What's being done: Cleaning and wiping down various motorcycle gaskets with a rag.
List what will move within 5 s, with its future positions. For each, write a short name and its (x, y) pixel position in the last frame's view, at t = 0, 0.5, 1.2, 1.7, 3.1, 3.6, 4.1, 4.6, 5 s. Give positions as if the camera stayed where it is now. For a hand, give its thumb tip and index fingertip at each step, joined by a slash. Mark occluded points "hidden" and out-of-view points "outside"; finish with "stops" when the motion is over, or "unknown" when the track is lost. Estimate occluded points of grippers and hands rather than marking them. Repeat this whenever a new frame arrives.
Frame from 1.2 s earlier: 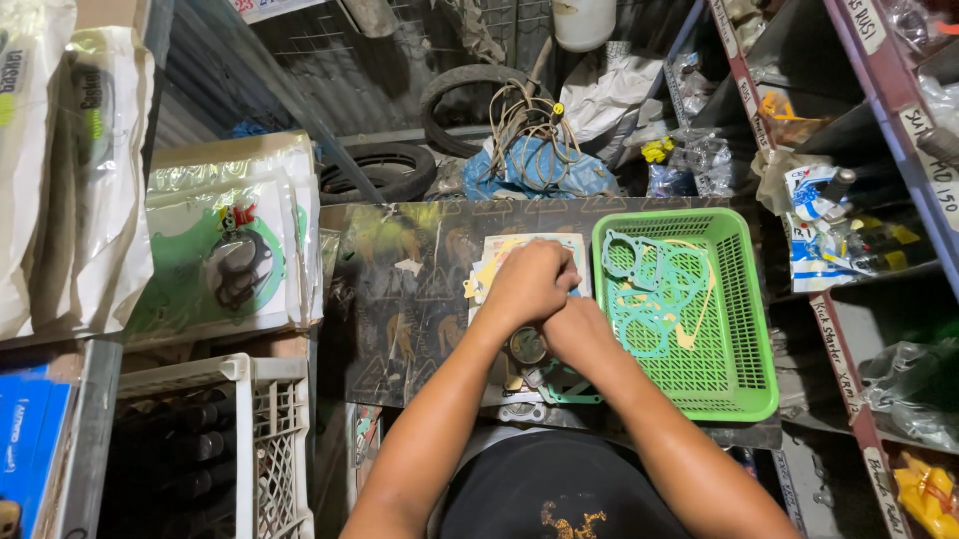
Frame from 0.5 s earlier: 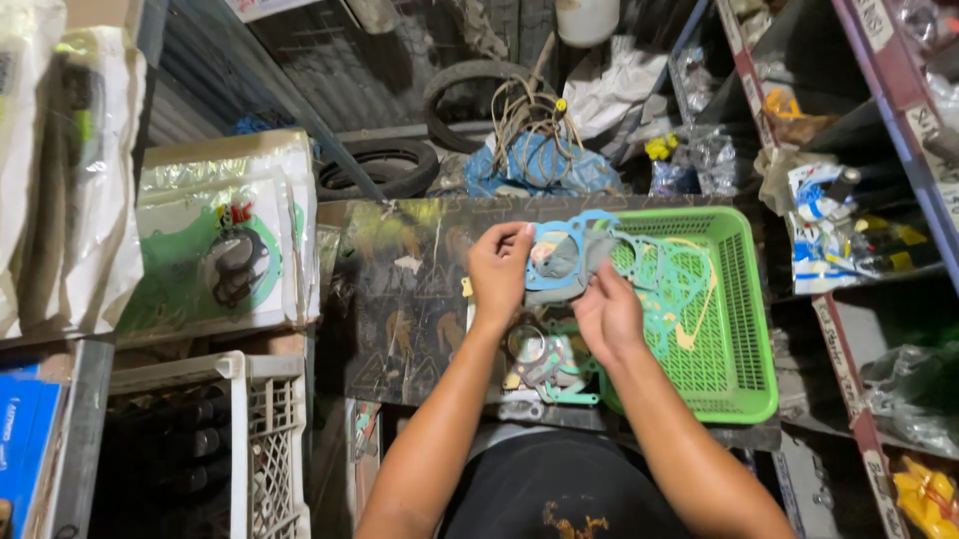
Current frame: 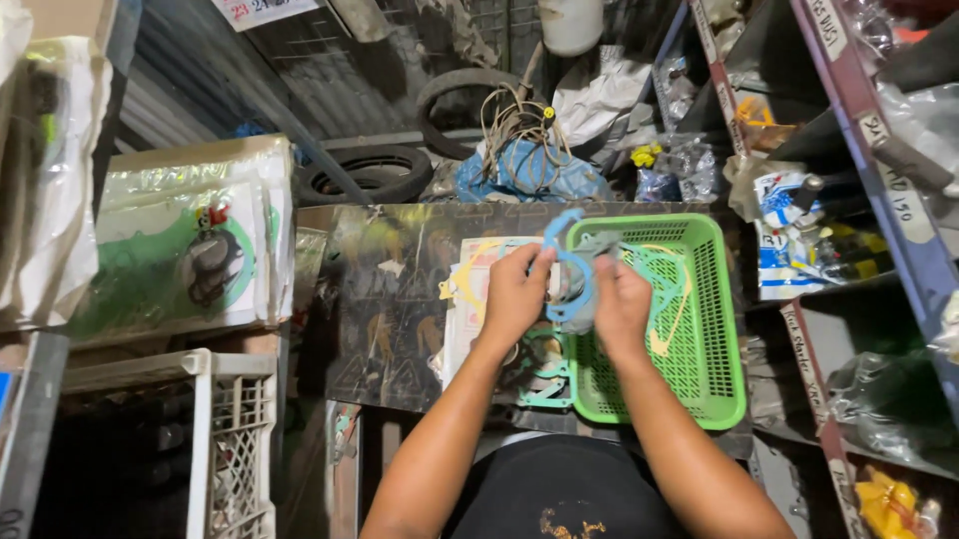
blue gasket: (568, 275) (577, 262) (596, 315) hidden (584, 353) (630, 311) (639, 290) (649, 278) (649, 278)
grey rag: (587, 281) (612, 296) (579, 291) (558, 288) (579, 325) (660, 295) (680, 320) (700, 319) (553, 305)
left hand: (550, 255)/(553, 270) (564, 255)/(566, 260) (644, 324)/(634, 260) (706, 418)/(670, 278) (712, 382)/(692, 300) (620, 304)/(597, 284) (634, 285)/(624, 299) (595, 278)/(592, 259) (496, 308)/(488, 290)
right hand: (602, 252)/(599, 292) (609, 264)/(612, 285) (609, 302)/(617, 306) (590, 308)/(593, 309) (593, 298)/(579, 293) (644, 280)/(643, 276) (669, 293)/(671, 296) (695, 285)/(701, 308) (558, 291)/(556, 277)

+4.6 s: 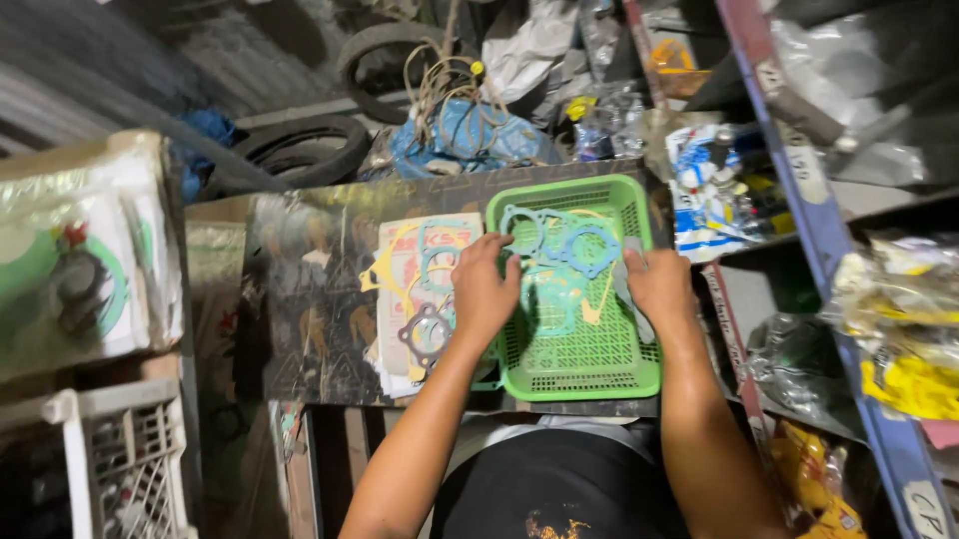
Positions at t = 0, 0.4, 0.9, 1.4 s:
grey rag: (637, 287) (488, 288) (459, 297) (457, 304)
left hand: (515, 261)/(513, 240) (426, 299)/(417, 280) (420, 285)/(409, 264) (436, 276)/(436, 264)
right hand: (630, 253)/(638, 276) (490, 273)/(489, 259) (459, 283)/(463, 267) (457, 286)/(464, 274)

